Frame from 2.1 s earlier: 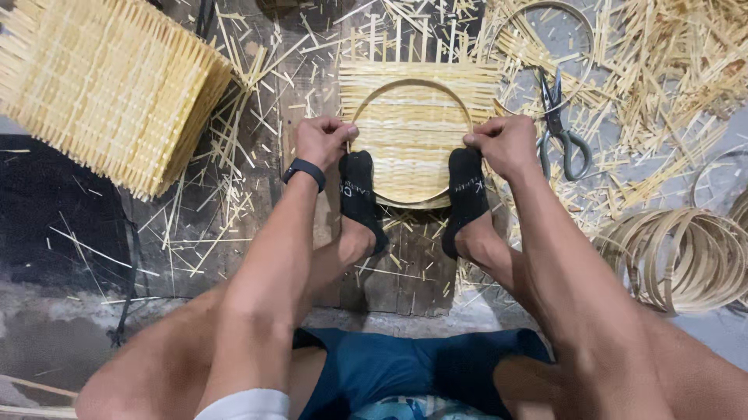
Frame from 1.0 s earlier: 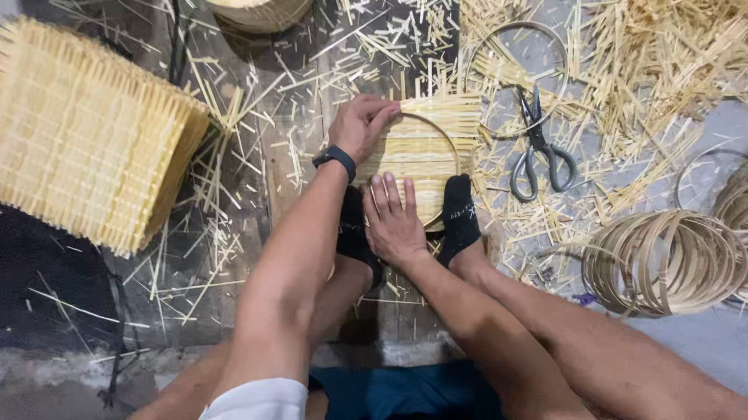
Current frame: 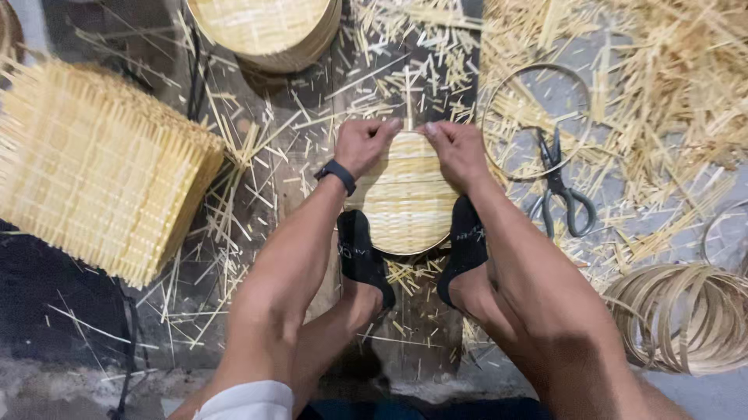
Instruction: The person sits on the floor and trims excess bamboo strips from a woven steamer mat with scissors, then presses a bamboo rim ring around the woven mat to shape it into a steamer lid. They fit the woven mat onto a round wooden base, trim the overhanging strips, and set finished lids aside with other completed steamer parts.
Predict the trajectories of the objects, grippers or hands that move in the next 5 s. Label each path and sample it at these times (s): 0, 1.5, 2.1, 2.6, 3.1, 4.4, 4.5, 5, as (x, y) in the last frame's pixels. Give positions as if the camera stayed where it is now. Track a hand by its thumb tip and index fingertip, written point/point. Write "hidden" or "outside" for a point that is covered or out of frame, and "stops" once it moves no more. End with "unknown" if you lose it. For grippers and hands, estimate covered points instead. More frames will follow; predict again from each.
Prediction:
woven bamboo mat: (407, 192) (414, 215) (428, 220) (435, 223) stops
bamboo rim ring: (407, 192) (414, 214) (427, 218) (435, 219) (430, 217) (436, 221) stops
large metal scissors: (556, 184) (548, 188) (492, 203) (502, 193) (487, 184) (492, 187) stops
round wooden base with block handle: hidden (418, 215) (436, 219) (442, 221) stops
left hand: (395, 123)/(384, 142) (431, 242)/(416, 192) (458, 237)/(429, 181) (451, 251)/(454, 189) (433, 256)/(459, 196) (432, 238)/(441, 187) (428, 240)/(442, 189) (449, 251)/(447, 191)
right hand: (428, 130)/(419, 134) (534, 219)/(562, 200) (503, 226)/(529, 211) (515, 203)/(529, 189) (503, 204)/(528, 187) (508, 202)/(532, 187) (511, 199)/(530, 190) (518, 193)/(536, 189)

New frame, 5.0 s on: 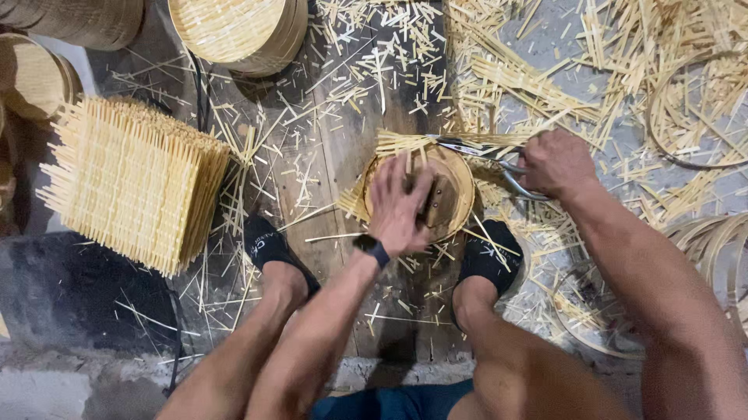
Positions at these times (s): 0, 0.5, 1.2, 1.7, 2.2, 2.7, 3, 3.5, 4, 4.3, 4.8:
large metal scissors: (491, 153) (488, 152) (479, 154) (486, 175) (484, 166) (483, 160) (474, 158) (474, 157) (541, 128) (547, 136) (547, 136)
left hand: (441, 224)/(424, 160) (437, 225)/(408, 161) (424, 228)/(415, 159) (431, 208)/(385, 163) (426, 223)/(408, 161) (426, 233)/(419, 163) (450, 221)/(431, 170) (436, 234)/(440, 173) (365, 157)/(361, 158) (411, 145)/(410, 146) (369, 162)/(365, 156)
right hand: (516, 159)/(537, 152) (503, 168)/(527, 149) (505, 166)/(525, 163) (503, 194)/(531, 179) (507, 178)/(529, 167) (505, 169)/(521, 156) (504, 165)/(520, 152) (503, 169)/(519, 157) (528, 172)/(563, 160) (461, 165)/(469, 164) (473, 191)/(480, 182)

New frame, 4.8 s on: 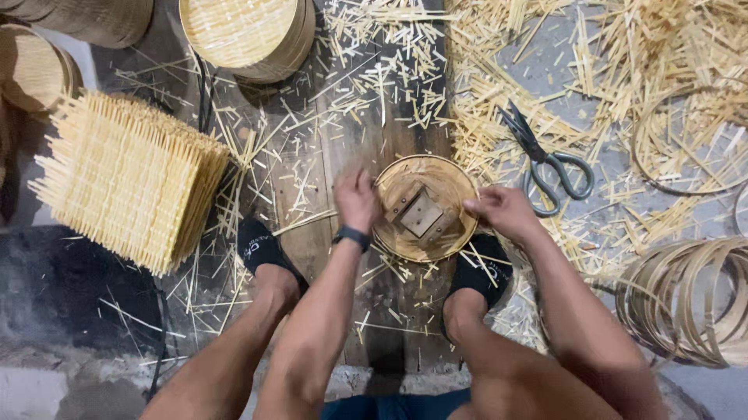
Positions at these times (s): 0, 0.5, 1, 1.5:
woven bamboo mat: (424, 209) (425, 206) (419, 202) (421, 192)
bamboo rim ring: (424, 209) (425, 206) (419, 202) (418, 190)
left hand: (367, 171)/(363, 165) (378, 196)/(368, 192) (396, 232)/(401, 226) (386, 212)/(385, 186)
right hand: (466, 204)/(473, 196) (474, 208)/(475, 208) (464, 222)/(460, 228) (421, 211)/(454, 181)

